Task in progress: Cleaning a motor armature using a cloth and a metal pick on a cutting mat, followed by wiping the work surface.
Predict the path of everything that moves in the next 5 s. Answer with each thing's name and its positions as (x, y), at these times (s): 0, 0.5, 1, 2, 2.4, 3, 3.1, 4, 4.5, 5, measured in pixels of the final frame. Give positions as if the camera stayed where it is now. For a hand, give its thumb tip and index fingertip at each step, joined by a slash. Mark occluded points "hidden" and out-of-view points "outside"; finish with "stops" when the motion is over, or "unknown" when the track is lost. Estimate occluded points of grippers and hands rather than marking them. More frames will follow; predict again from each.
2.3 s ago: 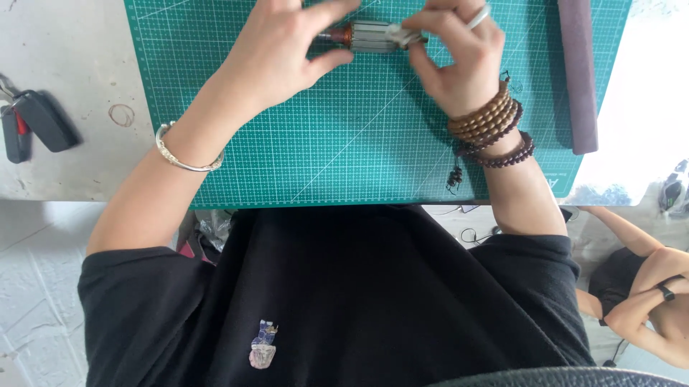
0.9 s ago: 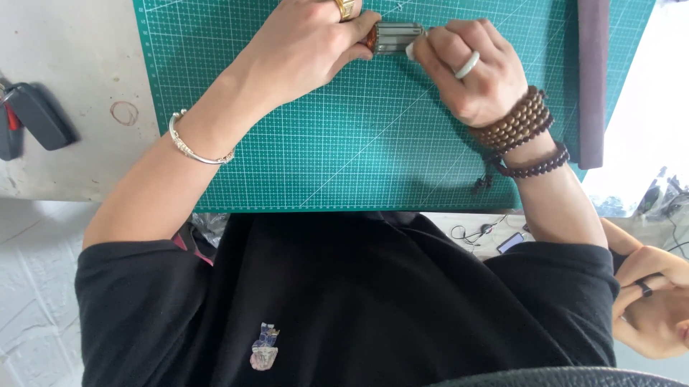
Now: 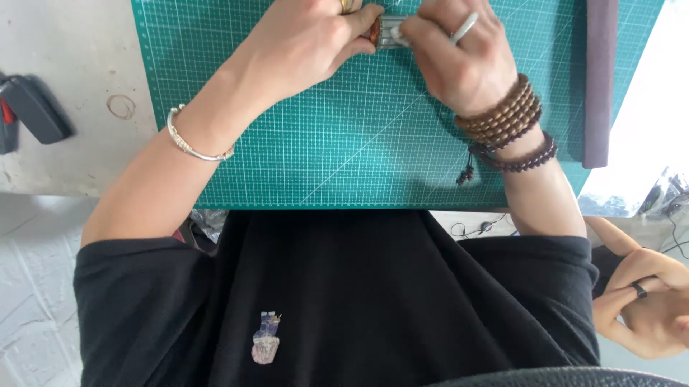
metal motor armature: (390, 32) (397, 50) (396, 49) (392, 39) (392, 39) (398, 41) (399, 37) (387, 18) (378, 19) (395, 6)
small white cloth wad: (398, 34) (416, 28) (434, 21) (393, 53) (393, 53) (445, 38) (456, 29) (377, 36) (377, 25) (413, 12)
left hand: (370, 47)/(370, 19) (363, 61)/(376, 27) (367, 62)/(377, 22) (370, 54)/(363, 37) (371, 53)/(359, 39) (372, 49)/(374, 29) (373, 53)/(380, 16) (370, 35)/(361, 17) (369, 34)/(360, 21) (363, 25)/outside

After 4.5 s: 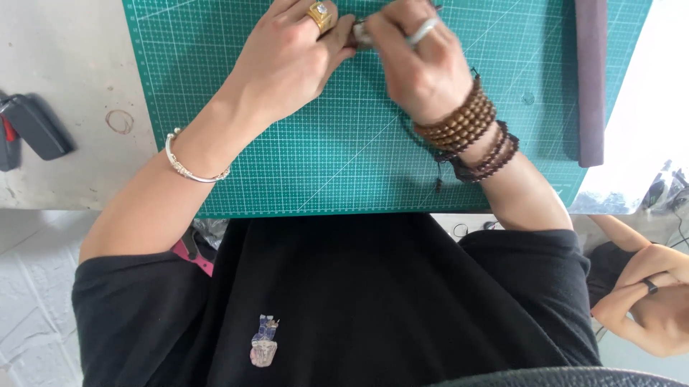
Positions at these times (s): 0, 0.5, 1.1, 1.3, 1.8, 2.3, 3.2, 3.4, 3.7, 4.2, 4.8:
metal motor armature: (364, 27) (379, 14) (379, 15) (376, 16) (376, 14) (378, 13) (371, 17) (366, 16) (374, 14) (379, 12) (379, 11)
small white cloth wad: (362, 33) (396, 19) (399, 23) (389, 27) (380, 28) (410, 25) (383, 25) (371, 31) (396, 19) (423, 22) (421, 20)
left hand: (356, 42)/(346, 29) (349, 33)/outside (351, 36)/(346, 6) (350, 36)/(346, 5) (347, 35)/outside (348, 31)/outside (346, 29)/(341, 13) (346, 28)/(338, 16) (347, 31)/(344, 4) stops
right hand: (394, 17)/(375, 30) (413, 10)/(407, 7) (411, 16)/(406, 10) (402, 15)/(394, 20) (393, 20)/(385, 25) (423, 16)/(414, 13) (410, 13)/(393, 16) (394, 21)/(382, 28) (409, 8)/(400, 11) (414, 24)/(416, 19) (421, 22)/(418, 18)

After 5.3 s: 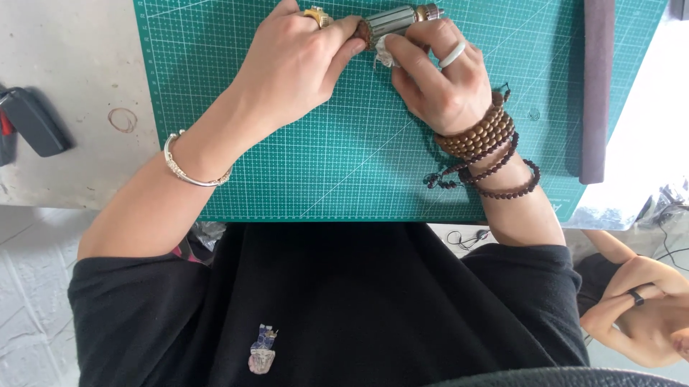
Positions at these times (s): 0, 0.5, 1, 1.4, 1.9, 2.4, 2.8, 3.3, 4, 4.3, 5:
metal motor armature: (390, 23) (393, 25) (392, 22) (392, 25) (393, 26) (394, 35) (391, 35) (394, 33) (394, 35) (394, 37) (395, 28)
small white cloth wad: (384, 52) (384, 58) (388, 51) (382, 59) (379, 63) (455, 24) (417, 47) (388, 64) (387, 72) (387, 69) (397, 58)
left hand: (360, 39)/(357, 32) (363, 43)/(357, 32) (364, 45)/(355, 38) (365, 46)/(356, 34) (364, 49)/(359, 28) (362, 47)/(358, 42) (362, 48)/(363, 25) (369, 58)/(365, 22) (370, 60)/(364, 24) (369, 59)/(364, 25) (368, 52)/(369, 17)
right hand: (401, 48)/(392, 39) (392, 52)/(390, 44) (403, 46)/(392, 39) (396, 51)/(386, 43) (392, 54)/(384, 46) (453, 21)/(451, 19) (415, 38)/(417, 35) (398, 59)/(393, 47) (391, 62)/(389, 55) (394, 61)/(392, 56) (404, 52)/(401, 43)

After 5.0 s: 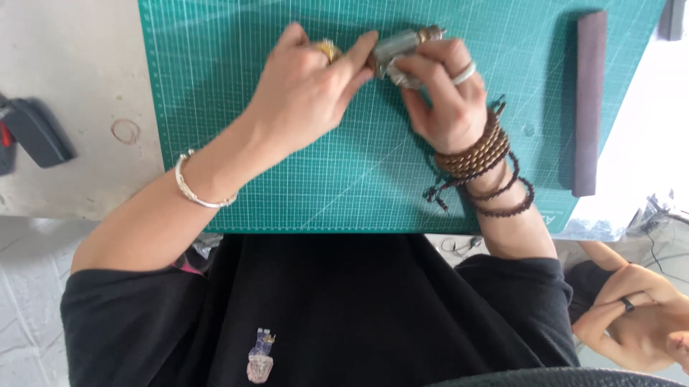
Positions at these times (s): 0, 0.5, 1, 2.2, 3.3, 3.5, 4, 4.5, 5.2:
small white cloth wad: (398, 75) (390, 81) (408, 71) (389, 82) (382, 78) (381, 78) (382, 73) (436, 56) (410, 42)
right hand: (405, 69)/(402, 61) (403, 78)/(398, 65) (407, 65)/(408, 54) (395, 76)/(393, 67) (393, 68)/(383, 61) (399, 60)/(387, 57) (398, 60)/(384, 59) (443, 47)/(436, 42) (416, 45)/(414, 35)

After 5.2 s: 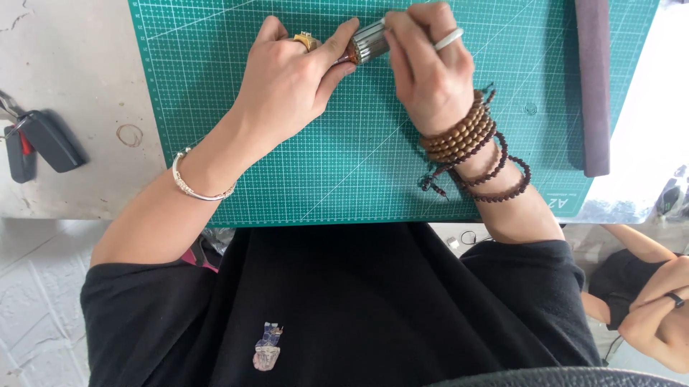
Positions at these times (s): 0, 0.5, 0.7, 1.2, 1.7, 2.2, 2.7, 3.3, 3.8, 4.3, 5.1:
metal motor armature: (371, 41) (371, 29) (371, 32) (371, 17) (373, 25) (375, 29) (374, 27) (377, 31) outside (66, 62) (243, 127)
small white cloth wad: (385, 24) (415, 12) (428, 7) (394, 26) (361, 45) (411, 9) outside (417, 16) (457, 18) (470, 33) (488, 52)
left hand: (351, 58)/(354, 20) (352, 57)/(347, 19) (348, 51)/(340, 15) (352, 53)/(346, 12) (356, 60)/(354, 20) (353, 54)/(352, 16) (353, 52)/(350, 15) (352, 52)/(351, 16) outside outside/(55, 83) (207, 143)/(212, 117)
right hand: (391, 26)/(389, 15) (393, 38)/(378, 25) (428, 3)/outside (356, 41)/(359, 28) (363, 43)/(364, 42) (415, 4)/(414, 5) outside (419, 13)/(421, 17) outside/(463, 5) outside/(217, 12) (484, 55)/(497, 38)

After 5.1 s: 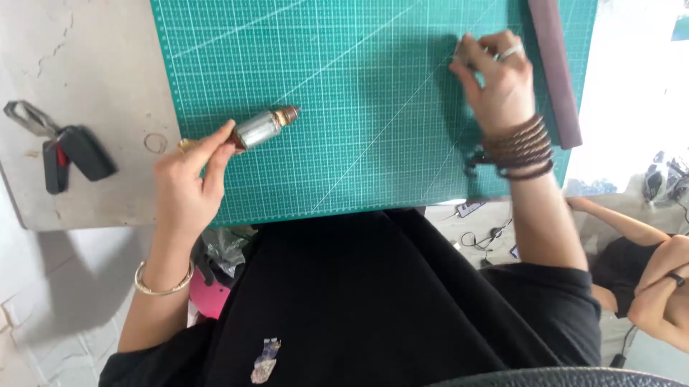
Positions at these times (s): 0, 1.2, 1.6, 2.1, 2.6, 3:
metal motor armature: (257, 129) (265, 136) (263, 143) (262, 137) (262, 138) (229, 137)
small white cloth wad: (459, 52) hidden hidden hidden outside (319, 114)
left hand: (228, 144)/(231, 123) (247, 155)/(244, 136) (246, 158)/(242, 142) (262, 155)/(245, 129) (262, 153)/(249, 128) (234, 155)/(220, 125)
right hand: (456, 55)/(464, 40) outside (169, 14)/(160, 17) unknown

